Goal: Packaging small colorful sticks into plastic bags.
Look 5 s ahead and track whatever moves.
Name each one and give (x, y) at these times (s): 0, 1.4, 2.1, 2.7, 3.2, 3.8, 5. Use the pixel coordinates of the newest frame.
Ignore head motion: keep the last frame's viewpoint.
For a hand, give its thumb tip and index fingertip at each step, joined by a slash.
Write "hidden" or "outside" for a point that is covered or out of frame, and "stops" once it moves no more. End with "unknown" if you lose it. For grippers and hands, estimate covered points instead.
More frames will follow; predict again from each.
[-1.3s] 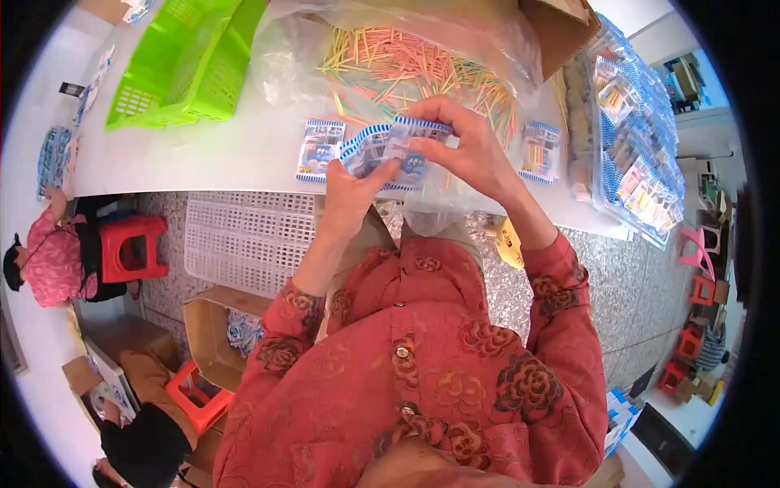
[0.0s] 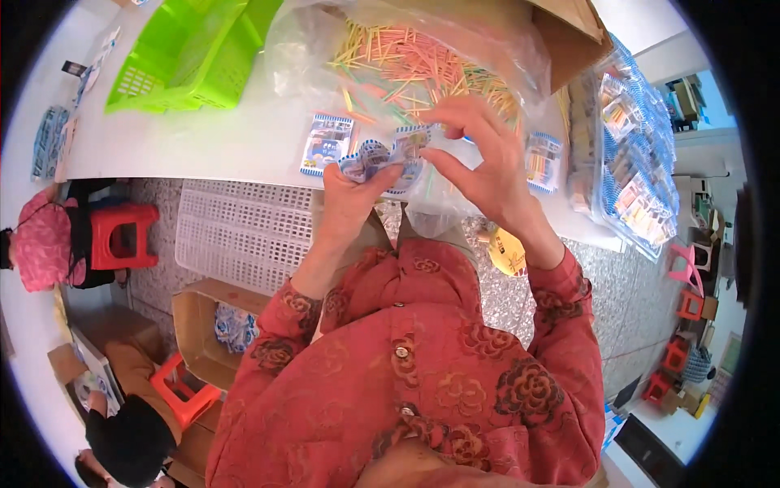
blue-and-white plastic packet: (408, 156) (352, 160) (358, 160) (360, 158) (362, 156) (361, 156) (403, 125)
blue-and-white plastic packet: (367, 162) (326, 174) (331, 176) (334, 173) (335, 171) (334, 171) (373, 137)
left hand: (395, 167)/(394, 154) (354, 170)/(349, 153) (355, 175)/(353, 163) (358, 173)/(356, 161) (359, 173)/(357, 160) (358, 172)/(356, 159) (396, 143)/(392, 133)
right hand: (429, 153)/(427, 123) (437, 66)/(433, 57) (406, 52)/(409, 50) (411, 67)/(413, 56) (415, 68)/(411, 52) (406, 77)/(418, 58) (457, 72)/(454, 79)

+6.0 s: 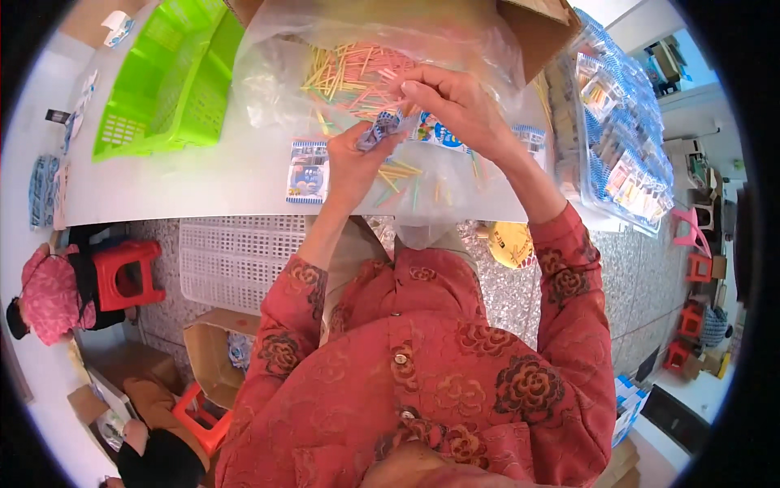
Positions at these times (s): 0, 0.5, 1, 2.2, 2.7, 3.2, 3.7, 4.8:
blue-and-white plastic packet: (392, 127) (393, 128) (397, 137) (339, 146) (351, 147) (372, 146) (378, 147) (376, 138)
blue-and-white plastic packet: (374, 134) (371, 134) (376, 145) (307, 161) (321, 162) (343, 158) (347, 159) (340, 144)
bunch of mostly pink sticks: (400, 98) (408, 99) (409, 122) (340, 129) (352, 130) (375, 132) (379, 133) (378, 110)
left hand: (396, 138)/(393, 132) (393, 139)/(390, 132) (393, 145)/(393, 137) (338, 160)/(336, 146) (349, 162)/(348, 149) (368, 159)/(367, 147) (372, 163)/(371, 154) (378, 149)/(375, 132)
right hand: (406, 90)/(394, 91) (434, 77)/(418, 82) (409, 110)/(413, 124) (383, 108)/(390, 95) (393, 100)/(396, 98) (388, 101)/(383, 98) (385, 114)/(383, 112) (390, 97)/(370, 84)

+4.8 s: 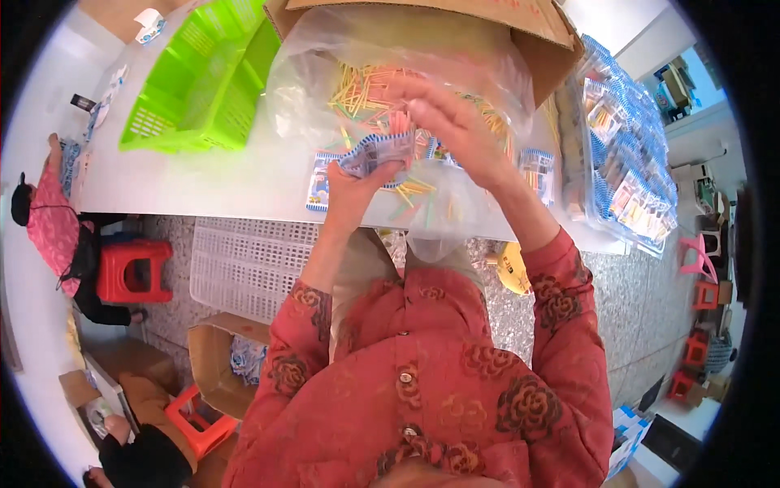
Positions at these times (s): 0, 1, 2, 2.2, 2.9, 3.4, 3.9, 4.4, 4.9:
blue-and-white plastic packet: (395, 154) (525, 167) (533, 171) stops
blue-and-white plastic packet: (361, 157) (383, 179) (424, 210) (417, 208) (378, 211) (361, 196) (351, 196) stops
blue-and-white plastic packet: hidden (362, 159) (403, 211) (395, 214) (363, 213) (335, 207) (324, 207) stops
bunch of mostly pink sticks: (399, 127) (519, 172) (528, 186) stops
left hand: (396, 164)/(394, 149) (391, 166)/(396, 153) (427, 217)/(427, 210) (417, 220)/(411, 216) (392, 215)/(386, 202) (364, 204)/(359, 196) (353, 206)/(349, 197) (352, 202)/(348, 190) (353, 203)/(349, 191)
right hand: (410, 115)/(392, 103) (538, 156)/(535, 150) (444, 198)/(446, 190) (433, 202)/(431, 188) (405, 226)/(400, 217) (398, 109)/(398, 102) (372, 90)/(374, 87) (360, 98)/(361, 98) (384, 90)/(391, 87)

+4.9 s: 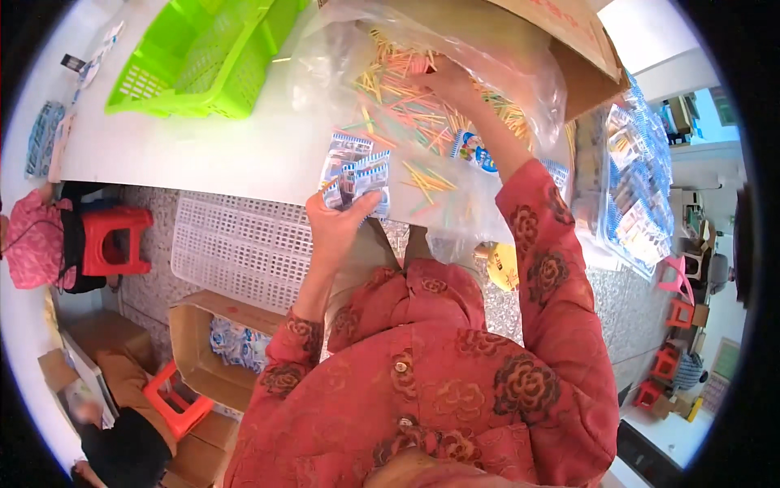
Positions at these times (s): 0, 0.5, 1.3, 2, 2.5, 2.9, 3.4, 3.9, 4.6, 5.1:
blue-and-white plastic packet: (372, 182) (389, 159) (419, 140) (424, 136) (428, 139) (414, 142) (438, 148) (436, 156) (448, 151) (534, 183)
blue-and-white plastic packet: (339, 190) (359, 168) (400, 144) (398, 137) (401, 140) (386, 141) (404, 147) (402, 149) (402, 141) (421, 168)
bunch of pink and yellow sticks: (422, 66) (447, 81) (463, 99) (441, 105) (449, 108) (445, 125) (440, 144) (435, 160) (449, 160) (532, 188)
left hand: (373, 193)/(369, 179) (391, 173)/(386, 159) (428, 151)/(423, 140) (430, 142)/(428, 129) (433, 148)/(431, 132) (424, 151)/(416, 129) (437, 159)/(434, 137) (439, 163)/(438, 140) (432, 151)/(430, 135) (429, 163)/(438, 165)
right hand: (409, 73)/(416, 70) (427, 96)/(428, 96) (440, 119)/(439, 118) (446, 94)/(427, 97) (453, 80)/(427, 74) (437, 93)/(418, 88) (471, 89)/(448, 88) (460, 116)/(438, 107) (476, 135)/(468, 128) (537, 174)/(533, 169)

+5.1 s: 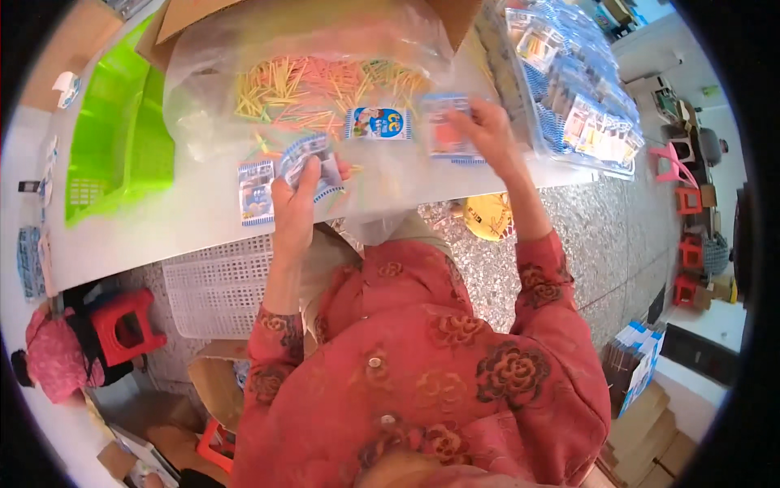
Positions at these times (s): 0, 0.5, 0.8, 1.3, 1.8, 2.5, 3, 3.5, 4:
blue-and-white plastic packet: (451, 127) (466, 130) stops
blue-and-white plastic packet: (311, 167) (324, 170) (333, 168) (319, 177) (336, 193) (353, 218) (333, 240) (313, 246) (312, 243)
left hand: (314, 159)/(328, 156) (330, 167)/(340, 164) (346, 177)/(345, 171) (336, 183)/(330, 180) (351, 200)/(347, 197) (354, 227)/(348, 220) (336, 246)/(331, 239) (309, 250)/(307, 245) (310, 248)/(307, 242)
right hand: (445, 117)/(442, 114) (467, 114)/(477, 88) (364, 171)/(355, 128) (346, 178)/(338, 158) (349, 187)/(345, 180) (357, 213)/(349, 201) (363, 191)/(352, 180) (358, 181)/(344, 159) (340, 172)/(319, 152)

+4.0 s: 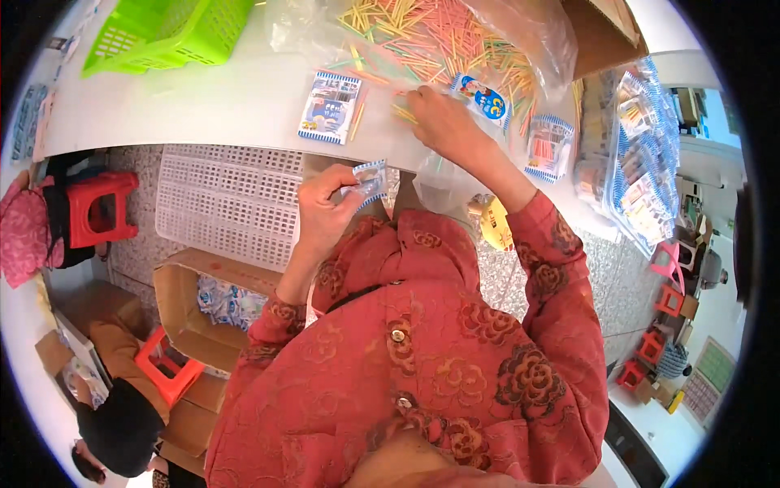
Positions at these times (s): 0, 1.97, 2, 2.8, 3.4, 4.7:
blue-and-white plastic packet: (367, 183) (370, 145) (372, 142) (415, 110) (419, 111) (421, 81)
bunch of yellow and green sticks: (406, 112) (476, 51) (475, 50) (493, 67) (474, 74) (427, 91)
left hand: (363, 187)/(362, 181) (371, 145)/(361, 146) (372, 142)/(363, 142) (409, 107)/(410, 99) (423, 108)/(420, 101) (403, 85)/(406, 92)
right hand: (417, 125)/(405, 96) (457, 63)/(454, 63) (455, 62)/(454, 60) (473, 75)/(466, 66) (462, 90)/(457, 79) (448, 63)/(440, 37)

